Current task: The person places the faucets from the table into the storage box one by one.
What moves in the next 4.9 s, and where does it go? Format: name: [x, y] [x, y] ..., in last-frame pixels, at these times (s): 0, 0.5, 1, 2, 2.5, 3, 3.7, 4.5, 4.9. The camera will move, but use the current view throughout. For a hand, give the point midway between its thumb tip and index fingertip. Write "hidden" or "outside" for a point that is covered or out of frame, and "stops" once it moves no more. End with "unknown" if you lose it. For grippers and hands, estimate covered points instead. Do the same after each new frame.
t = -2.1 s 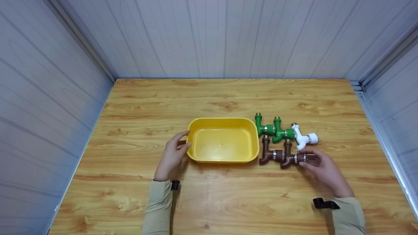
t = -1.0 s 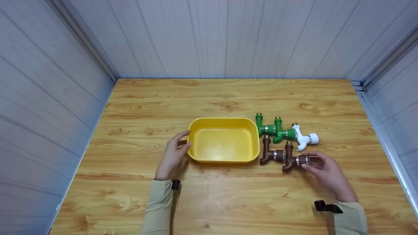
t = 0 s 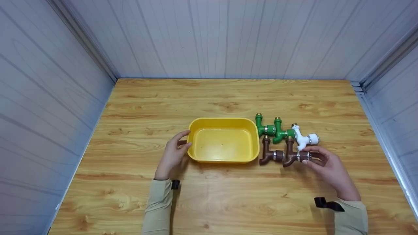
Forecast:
brown faucet: [293, 155] [290, 153] [286, 151] [277, 148] [273, 147] [268, 146] [262, 145] [256, 144] [251, 145]
right hand: [301, 154] [299, 152] [296, 150] [286, 147] [281, 145] [277, 146] [270, 143] [264, 142] [259, 142]

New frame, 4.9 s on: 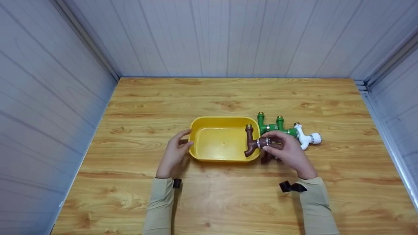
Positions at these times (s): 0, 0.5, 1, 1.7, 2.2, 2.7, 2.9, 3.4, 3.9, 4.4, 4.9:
brown faucet: [253, 144] [248, 143] [244, 143] [240, 144] [236, 145] [233, 146] [233, 146] [230, 146] stops
right hand: [261, 142] [257, 140] [252, 141] [247, 141] [242, 142] [237, 143] [236, 143] [235, 143] [232, 142] stops

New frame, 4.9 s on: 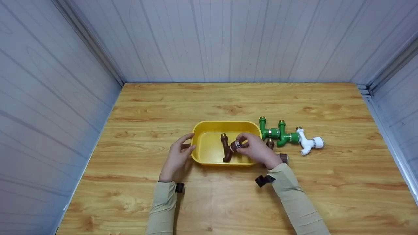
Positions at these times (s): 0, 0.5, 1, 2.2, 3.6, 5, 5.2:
brown faucet: [229, 149] [226, 149] [220, 149] [213, 149] stops
right hand: [235, 144] [232, 143] [227, 140] [223, 140] [237, 138] [271, 141] [275, 142]

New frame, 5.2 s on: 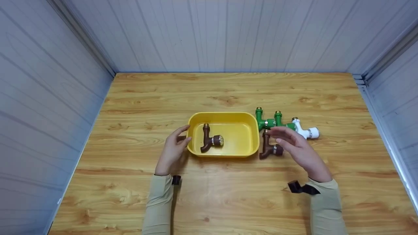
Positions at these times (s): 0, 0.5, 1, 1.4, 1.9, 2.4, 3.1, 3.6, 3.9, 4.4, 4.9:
right hand: [272, 133] [280, 133] [293, 132] [304, 130] [315, 128] [324, 127] [321, 125] [320, 125] [321, 125] [320, 126] [313, 128]

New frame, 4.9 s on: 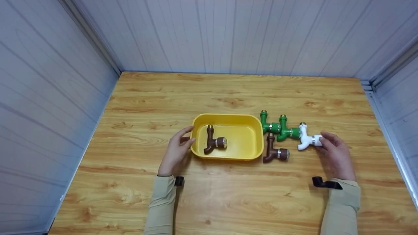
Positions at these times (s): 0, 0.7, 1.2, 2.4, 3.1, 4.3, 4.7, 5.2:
white faucet: [306, 140] [306, 140] [306, 141] [309, 144] [303, 141] [275, 138] [265, 138] [262, 139]
right hand: [318, 134] [316, 136] [316, 137] [318, 141] [312, 139] [285, 134] [276, 134] [272, 134]

